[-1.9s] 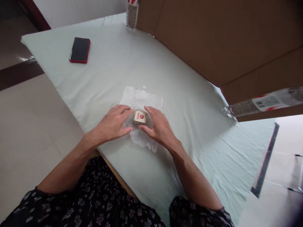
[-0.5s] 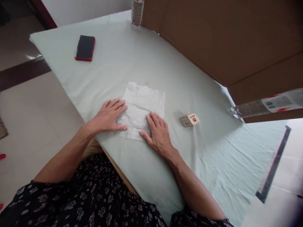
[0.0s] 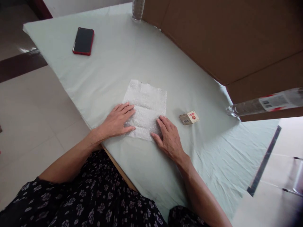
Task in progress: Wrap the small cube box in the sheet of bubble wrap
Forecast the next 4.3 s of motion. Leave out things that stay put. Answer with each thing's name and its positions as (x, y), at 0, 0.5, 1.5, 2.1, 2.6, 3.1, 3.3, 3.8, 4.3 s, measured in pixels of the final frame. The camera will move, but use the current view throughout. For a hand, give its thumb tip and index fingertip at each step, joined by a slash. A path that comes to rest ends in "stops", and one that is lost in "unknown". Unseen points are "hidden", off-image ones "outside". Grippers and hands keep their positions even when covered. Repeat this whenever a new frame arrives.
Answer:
small cream cube box with red logo: (189, 118) (189, 119) (145, 114) (144, 114) (144, 114) (144, 114) stops
sheet of bubble wrap: (144, 111) (144, 111) (144, 111) (144, 111) (144, 111) (144, 110) (144, 111) (146, 104) (147, 103)
left hand: (134, 127)/(137, 112) (134, 125)/(135, 106) (133, 126)/(135, 106) (132, 125)/(134, 107) (125, 134)/(132, 128) (132, 130)/(136, 128) (136, 127)/(136, 128) (137, 114)/(136, 117) (141, 116)/(139, 112)
right hand: (152, 134)/(154, 121) (183, 119)/(193, 111) (143, 119)/(145, 107) (142, 120)/(144, 107) (142, 120)/(144, 107) (143, 120)/(144, 107) (144, 121)/(144, 106) (152, 128)/(151, 109) (153, 115)/(155, 119)

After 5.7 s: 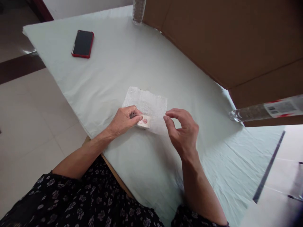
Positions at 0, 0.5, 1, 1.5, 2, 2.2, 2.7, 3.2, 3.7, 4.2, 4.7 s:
small cream cube box with red logo: (144, 122) (139, 120) (137, 119) (137, 118) (144, 119) (145, 122) (147, 122) (149, 123) (148, 123) (146, 123) (146, 126)
sheet of bubble wrap: (146, 112) (145, 109) (143, 109) (144, 107) (151, 107) (152, 108) (153, 114) (152, 111) (148, 111) stops
left hand: (142, 117)/(139, 119) (130, 116)/(130, 110) (126, 116)/(120, 107) (131, 117)/(130, 114) (139, 117)/(139, 115) (140, 122)/(146, 123) (144, 120)/(145, 123) (145, 122)/(144, 124) (144, 122)/(147, 121) (147, 121)/(147, 113) (145, 122)/(150, 118)
right hand: (162, 117)/(161, 117) (144, 125)/(139, 121) (143, 123)/(137, 120) (142, 122)/(139, 123) (143, 128)/(140, 115) (146, 129)/(141, 119) (162, 128)/(167, 121) (155, 120)/(165, 106) (149, 118)/(155, 106) (154, 124)/(149, 106) (152, 108)/(155, 106)

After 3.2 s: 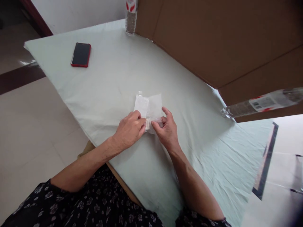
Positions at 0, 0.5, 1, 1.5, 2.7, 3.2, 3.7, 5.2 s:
small cream cube box with red logo: (147, 124) (146, 124) (143, 124) (144, 127) (143, 126) (142, 133) (143, 129) (146, 126)
sheet of bubble wrap: (149, 113) (145, 113) (143, 111) (143, 113) (144, 123) (142, 131) (144, 126) (145, 123)
left hand: (142, 124)/(142, 125) (142, 123)/(144, 122) (144, 123)/(144, 114) (142, 123)/(147, 119) (142, 124)/(140, 114) (132, 133)/(141, 124) (141, 123)/(140, 124) (143, 122)/(145, 117)
right hand: (152, 121)/(160, 107) (146, 119)/(151, 108) (151, 125)/(145, 108) (149, 110)/(152, 108) (145, 122)/(144, 122) (145, 136)/(142, 128) (148, 122)/(144, 124) (144, 127)/(146, 112)

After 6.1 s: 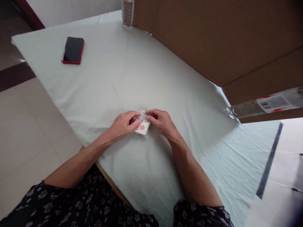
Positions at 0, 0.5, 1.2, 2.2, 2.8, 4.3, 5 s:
left hand: (140, 121)/(141, 117) (139, 121)/(139, 107) (140, 121)/(140, 107) (137, 115)/(140, 109) (132, 114)/(136, 107) (91, 125)/(82, 111) (129, 99)/(130, 90)
right hand: (147, 117)/(144, 115) (147, 118)/(146, 122) (144, 113)/(145, 117) (148, 130)/(142, 127) (139, 133)/(143, 113) (229, 161)/(240, 161) (157, 102)/(154, 93)

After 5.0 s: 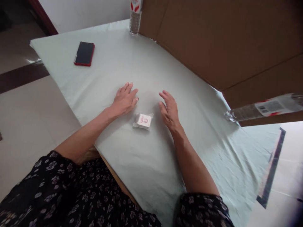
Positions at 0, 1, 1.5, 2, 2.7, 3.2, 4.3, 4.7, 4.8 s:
left hand: (135, 100)/(135, 91) (86, 93)/(71, 87) (105, 84)/(94, 72) (87, 78)/(76, 72) (104, 78)/(99, 70) (79, 78)/(66, 73) (140, 127)/(145, 105) (136, 126)/(147, 104) (136, 126)/(146, 102)
right hand: (160, 103)/(158, 95) (156, 103)/(158, 96) (156, 102)/(158, 96) (156, 103)/(159, 97) (157, 103)/(158, 97) (157, 103)/(158, 97) (145, 121)/(144, 121) (149, 112)/(146, 115) (149, 108)/(147, 112)

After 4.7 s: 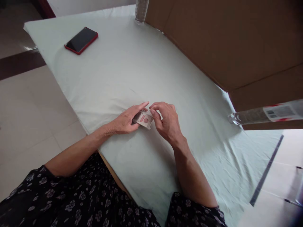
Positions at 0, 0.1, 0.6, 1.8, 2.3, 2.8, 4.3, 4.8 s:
small cream cube box with red logo: (144, 119) (146, 117) (151, 122) (150, 124) (151, 121) (151, 121) (149, 115) (191, 122)
sheet of bubble wrap: (144, 119) (146, 116) (150, 117) (152, 113) (153, 113) (154, 110) (150, 113) (149, 116)
left hand: (137, 124)/(150, 102) (137, 124)/(149, 100) (143, 123)/(149, 104) (149, 102)/(149, 103) (151, 99)/(149, 102) (152, 103)/(144, 94) (141, 127)/(142, 107) (140, 133)/(141, 109)
right hand: (151, 110)/(148, 113) (152, 106)/(150, 110) (161, 95)/(159, 103) (151, 108)/(159, 112) (153, 105)/(158, 105) (163, 98)/(162, 102) (150, 121)/(151, 108) (191, 121)/(201, 112)

